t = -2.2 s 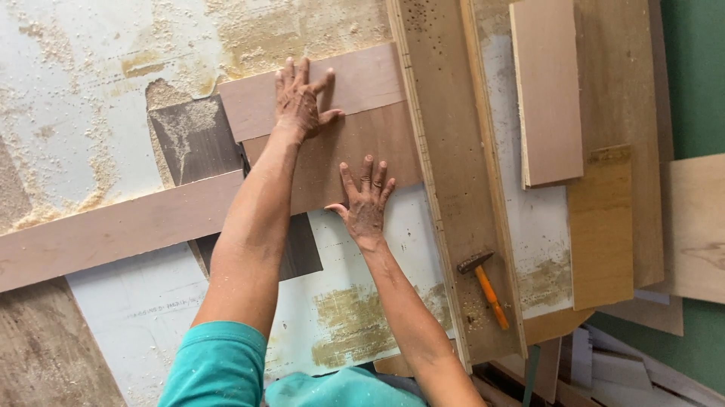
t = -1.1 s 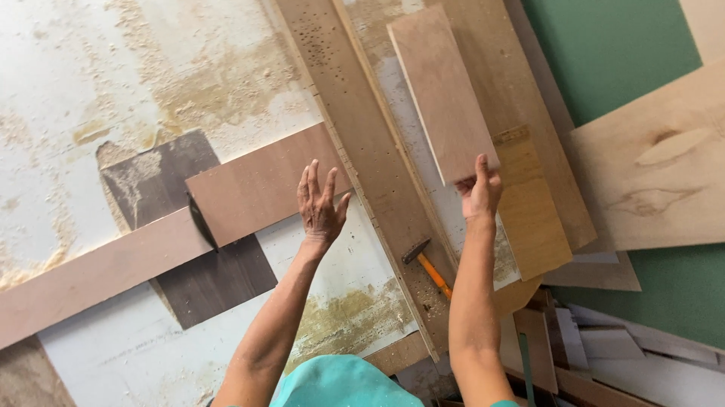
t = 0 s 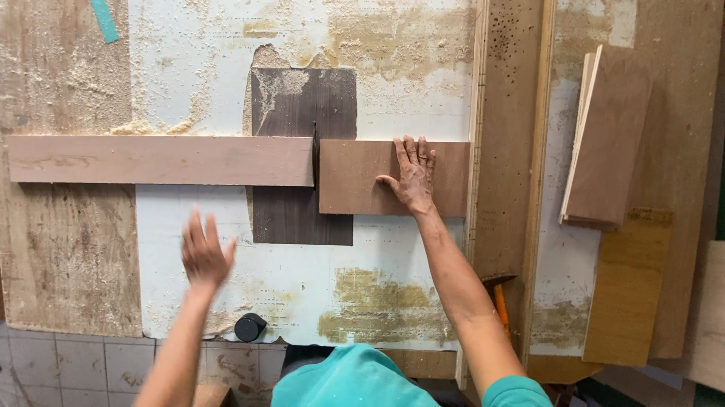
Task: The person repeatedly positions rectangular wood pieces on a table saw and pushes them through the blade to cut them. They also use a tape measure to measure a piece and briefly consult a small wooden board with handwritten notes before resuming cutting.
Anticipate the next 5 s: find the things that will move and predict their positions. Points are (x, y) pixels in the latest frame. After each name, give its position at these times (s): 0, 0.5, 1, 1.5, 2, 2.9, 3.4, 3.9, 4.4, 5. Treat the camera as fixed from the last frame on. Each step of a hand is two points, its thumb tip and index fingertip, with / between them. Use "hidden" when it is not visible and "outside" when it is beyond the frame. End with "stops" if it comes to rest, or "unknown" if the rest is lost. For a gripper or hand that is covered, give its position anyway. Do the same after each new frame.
wide reddish-brown push board: (394, 177) (386, 258) (379, 327) (379, 343) (386, 364) (391, 349) (390, 332) (389, 313) (391, 286) (391, 258)
long pale plywood strip: (161, 161) (196, 172) (178, 227) (198, 266) (262, 295) (297, 281) (290, 264) (290, 252) (292, 224) (295, 197)
left hand: (239, 241)/(214, 213) (199, 200)/(189, 154) (173, 272)/(152, 220) (182, 311)/(193, 266) (304, 327)/(328, 287) (362, 299)/(376, 273) (385, 282)/(392, 257) (405, 277)/(406, 247) (407, 248)/(409, 220) (408, 220)/(410, 192)
right hand: (376, 178)/(398, 138) (377, 258)/(396, 221) (367, 330)/(384, 306) (351, 365)/(378, 364) (342, 385)/(380, 360) (361, 373)/(395, 350) (361, 358)/(392, 331) (378, 346)/(399, 319) (379, 320)/(401, 293) (380, 295)/(402, 268)

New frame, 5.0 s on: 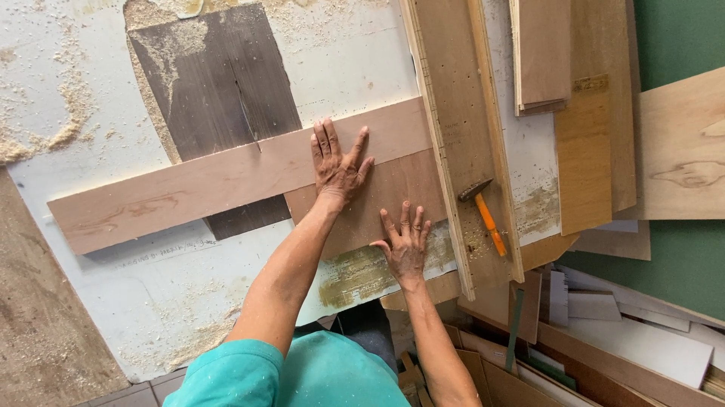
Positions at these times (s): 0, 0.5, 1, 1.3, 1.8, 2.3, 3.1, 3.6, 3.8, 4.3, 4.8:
wide reddish-brown push board: (368, 203) (361, 181) (358, 164) (352, 140) (337, 89) (340, 86) (342, 83) (342, 90) (338, 88) (352, 153) (380, 255)
long pale plywood strip: (244, 174) (241, 149) (149, 149) (149, 149) (149, 149) (149, 149) (149, 149) (155, 155) (148, 157) (109, 247) (143, 279)
short pale plywood piece: hidden hidden (333, 104) (326, 81) (305, 30) outside (541, 3) stops
left hand: (373, 160)/(366, 129) (368, 137)/(361, 104) (364, 117)/(357, 82) (359, 89)/(348, 53) (342, 30)/outside outside (448, 203)/(443, 199) (189, 189)/(152, 133) (176, 189)/(140, 128) (145, 270)/(92, 219) (164, 306)/(132, 259)
right hand: (370, 244)/(382, 210) (364, 223)/(377, 188) (361, 205)/(373, 169) (354, 184)/(369, 147) (340, 136)/(355, 94) (343, 136)/(359, 92) (345, 131)/(357, 92) (338, 134)/(357, 96) (337, 134)/(357, 99) (352, 191)/(370, 157) (375, 287)/(391, 262)

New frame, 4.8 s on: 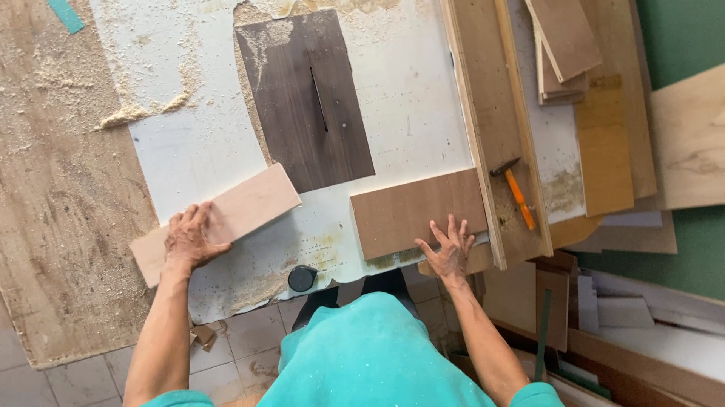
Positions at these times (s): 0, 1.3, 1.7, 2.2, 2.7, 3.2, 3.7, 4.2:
wide reddish-brown push board: (418, 214) (430, 217) (429, 231) (433, 235) (431, 230) (425, 217) (422, 203) (422, 200)
long pale plywood strip: (215, 224) (335, 210) (371, 193) (405, 179) (405, 179) (403, 167) (399, 153) (399, 149)
left hand: (230, 248)/(209, 205) (343, 237)/(336, 198) (383, 217)/(380, 181) (416, 202)/(417, 169) (417, 195)/(417, 170) (421, 183)/(419, 160) (432, 169)/(423, 140) (439, 165)/(430, 135)
right hand: (413, 241)/(427, 221) (393, 259)/(414, 227) (408, 275)/(420, 249) (411, 273)/(421, 250) (416, 266)/(427, 239) (421, 256)/(434, 225) (423, 238)/(433, 211) (424, 235)/(437, 210)

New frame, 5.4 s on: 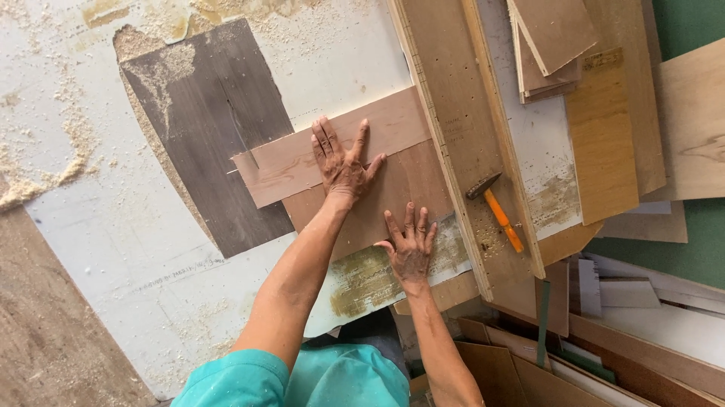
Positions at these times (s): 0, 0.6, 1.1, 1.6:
wide reddish-brown push board: (368, 200) (358, 173) (342, 128) (337, 99)
long pale plywood strip: (333, 147) (327, 114) (314, 60) (293, 10)
left hand: (385, 159)/(366, 122) (376, 127)/(355, 88) (358, 74)/(334, 32) (325, 31)/outside
right hand: (374, 243)/(386, 211) (365, 217)/(376, 184) (349, 177)/(362, 138) (345, 142)/(353, 103)

